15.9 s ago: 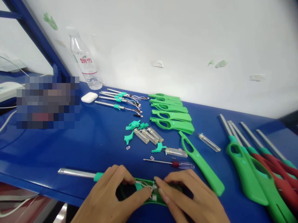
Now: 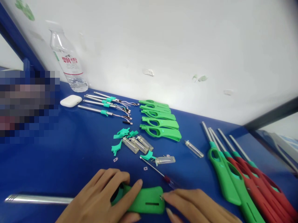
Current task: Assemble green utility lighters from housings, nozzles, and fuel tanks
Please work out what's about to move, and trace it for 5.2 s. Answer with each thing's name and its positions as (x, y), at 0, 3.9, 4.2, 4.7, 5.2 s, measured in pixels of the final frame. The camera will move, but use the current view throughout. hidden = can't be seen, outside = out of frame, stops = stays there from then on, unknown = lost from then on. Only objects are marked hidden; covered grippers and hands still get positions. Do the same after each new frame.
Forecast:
green lighter body with metal nozzle: (116, 199) hidden hidden (118, 197) (120, 190)
green housing cover half: (137, 199) hidden hidden (135, 197) (136, 188)
screwdriver with red and clear handle: (164, 178) (164, 178) (164, 178) (171, 177) (182, 177)

